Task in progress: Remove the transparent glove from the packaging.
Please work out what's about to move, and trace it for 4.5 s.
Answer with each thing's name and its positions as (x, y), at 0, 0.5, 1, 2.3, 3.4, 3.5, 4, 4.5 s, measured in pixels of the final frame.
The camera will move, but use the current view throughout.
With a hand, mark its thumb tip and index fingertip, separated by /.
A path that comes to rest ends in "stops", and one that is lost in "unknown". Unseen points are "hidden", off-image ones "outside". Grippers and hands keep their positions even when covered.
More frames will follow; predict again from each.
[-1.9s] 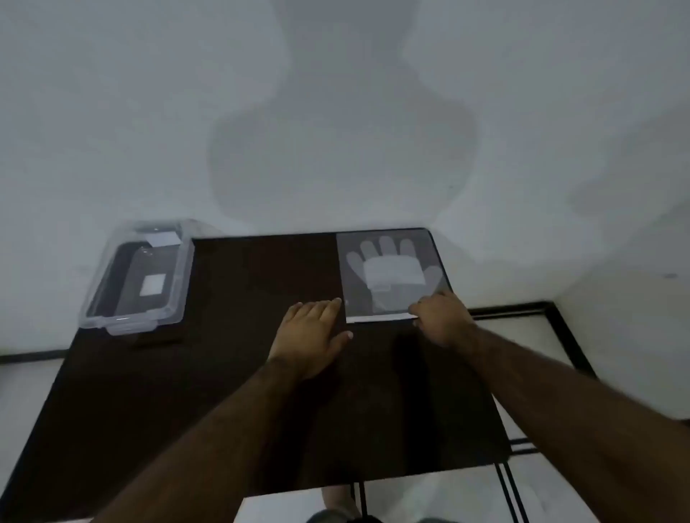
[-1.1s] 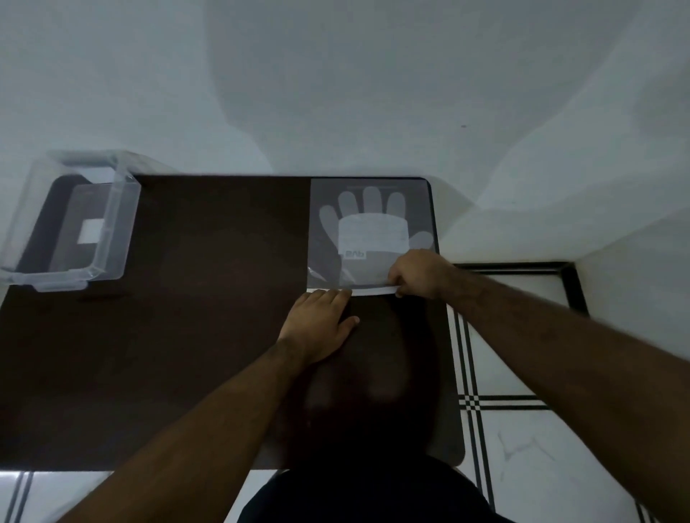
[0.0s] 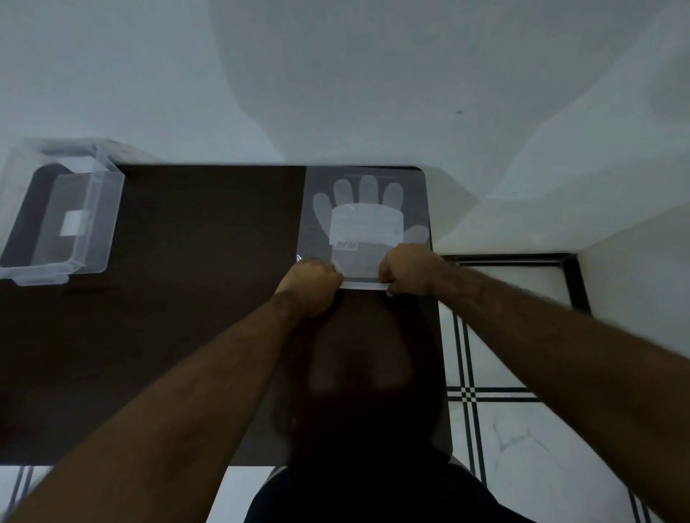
transparent plastic glove: (367, 229) (367, 229) (367, 229) (368, 227) (353, 246) (356, 257) (360, 333) (345, 361)
left hand: (334, 287)/(332, 281) (332, 276)/(334, 275) (342, 286)/(345, 265) (345, 269)/(347, 268) (328, 292)/(341, 279) (327, 303)/(341, 289) (319, 388)/(335, 366) (295, 420)/(309, 396)
right hand: (390, 291)/(387, 279) (359, 281)/(379, 277) (364, 265)/(368, 273) (363, 263)/(363, 263) (351, 226)/(354, 214) (352, 227)/(354, 213) (349, 241)/(354, 217) (338, 335)/(343, 317)

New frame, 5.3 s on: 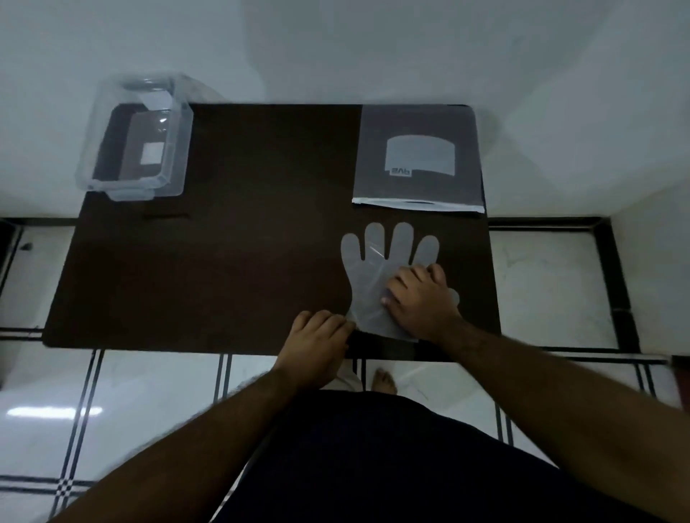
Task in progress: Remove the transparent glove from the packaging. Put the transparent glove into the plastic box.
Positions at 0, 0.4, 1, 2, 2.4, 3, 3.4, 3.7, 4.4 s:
transparent plastic glove: (386, 283) (390, 283) (389, 282) (393, 284) (384, 293) (427, 260) (450, 231) (440, 196) (190, 103)
transparent plastic glove: hidden hidden hidden hidden (396, 264) (386, 291) (391, 282) stops
left hand: (344, 349)/(350, 326) (316, 337)/(321, 321) (336, 321)/(340, 311) (359, 316)/(362, 316) (350, 315)/(351, 317) (336, 293)/(336, 320) (416, 211)/(423, 153) (385, 156)/(384, 150) (124, 91)/(120, 90)
right hand: (385, 297)/(392, 290) (336, 331)/(353, 324) (357, 314)/(359, 317) (379, 309)/(378, 312) (399, 289)/(398, 291) (426, 230)/(431, 234) (424, 176)/(424, 179) (404, 144)/(414, 84) (175, 54)/(173, 44)

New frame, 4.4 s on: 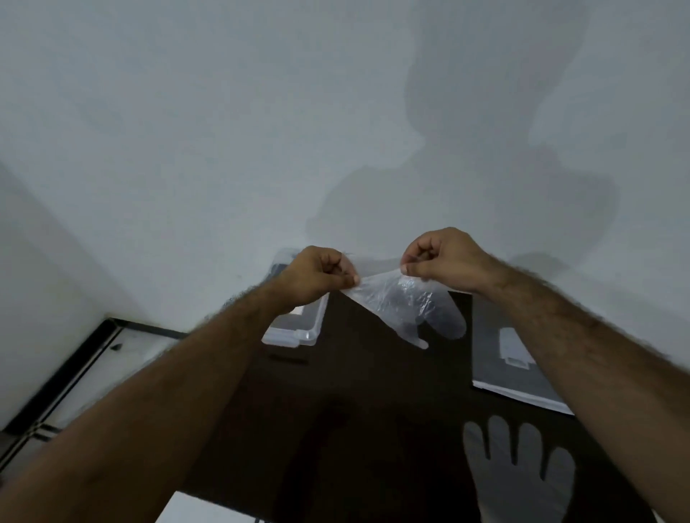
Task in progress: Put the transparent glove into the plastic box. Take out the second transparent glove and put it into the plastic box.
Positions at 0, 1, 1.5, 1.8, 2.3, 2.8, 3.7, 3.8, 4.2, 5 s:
transparent plastic glove: (401, 302) (290, 216) (295, 264) (296, 296) (295, 298) (299, 304) (295, 298) stops
transparent plastic glove: (517, 483) (517, 483) (517, 483) (517, 483) (517, 483) (517, 483) (517, 483) (517, 483) (517, 483) (511, 506)
left hand: (351, 284)/(350, 284) (264, 221)/(262, 219) (267, 276)/(269, 273) (268, 302)/(275, 298) (276, 308)/(275, 310) (282, 306)/(285, 303) (269, 314)/(281, 314) (271, 303)/(284, 304) (323, 338)/(325, 341) outside
right hand: (405, 273)/(406, 268) (307, 216)/(308, 215) (304, 285)/(306, 286) (302, 322)/(303, 317) (289, 307)/(296, 311) (306, 309)/(307, 298) (303, 323)/(308, 320) (301, 319)/(302, 315) (364, 345)/(359, 340) outside

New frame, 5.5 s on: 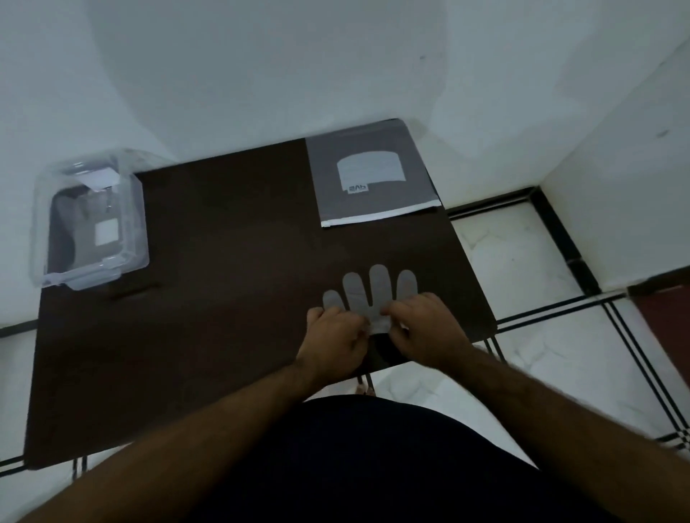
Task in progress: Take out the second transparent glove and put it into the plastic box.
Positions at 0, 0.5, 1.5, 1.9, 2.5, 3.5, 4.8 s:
transparent plastic glove: (374, 305) (242, 257) outside outside (2, 198) (42, 216) (54, 216)
left hand: (367, 328)/(366, 337) (228, 225)/(234, 226) outside outside (42, 224)/(54, 224) (78, 251)/(88, 255) (74, 257)/(91, 251)
right hand: (387, 323)/(385, 318) (285, 220)/(277, 202) outside outside (76, 202)/(96, 206) (121, 245)/(111, 238) (129, 255)/(130, 251)

